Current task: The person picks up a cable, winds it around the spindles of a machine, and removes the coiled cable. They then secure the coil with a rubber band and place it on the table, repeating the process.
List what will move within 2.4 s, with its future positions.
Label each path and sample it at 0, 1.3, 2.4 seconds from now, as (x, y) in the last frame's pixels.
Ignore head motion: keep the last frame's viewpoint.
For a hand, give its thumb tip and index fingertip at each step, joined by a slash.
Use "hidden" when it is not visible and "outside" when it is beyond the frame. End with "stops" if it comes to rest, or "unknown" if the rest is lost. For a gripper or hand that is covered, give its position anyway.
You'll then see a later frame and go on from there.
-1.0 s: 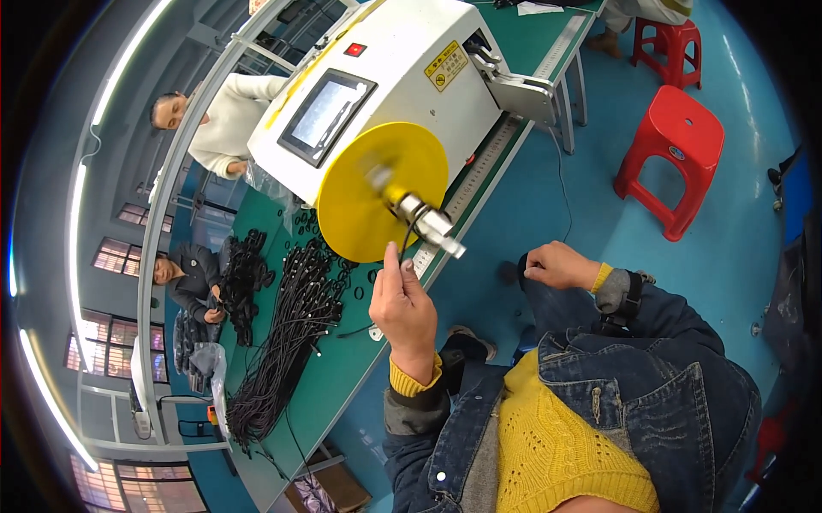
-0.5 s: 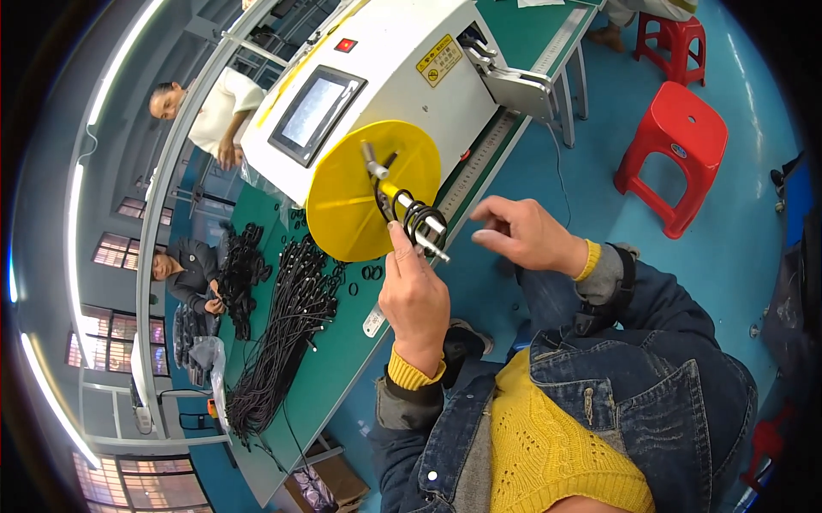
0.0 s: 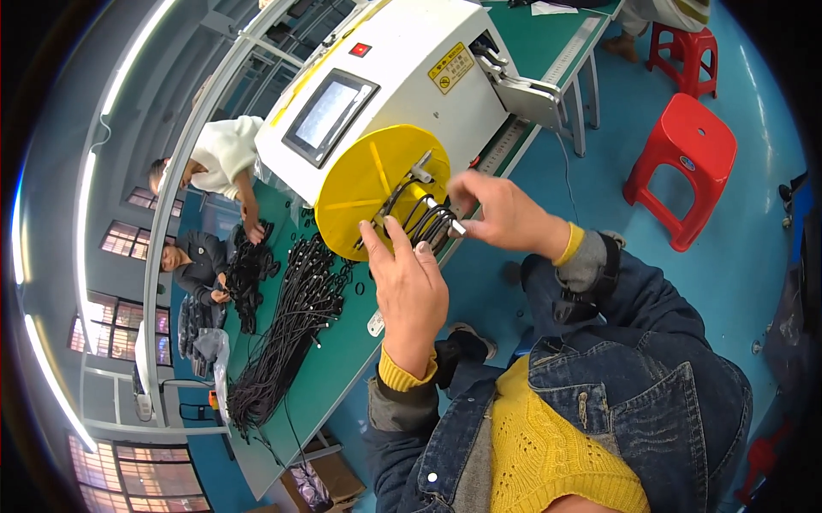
black cable: (430, 221) (518, 299) (516, 345)
left hand: (418, 245)/(382, 219) (512, 321)/(501, 304) (532, 333)/(534, 344)
right hand: (457, 233)/(452, 195) (523, 296)/(525, 282) (524, 331)/(527, 320)

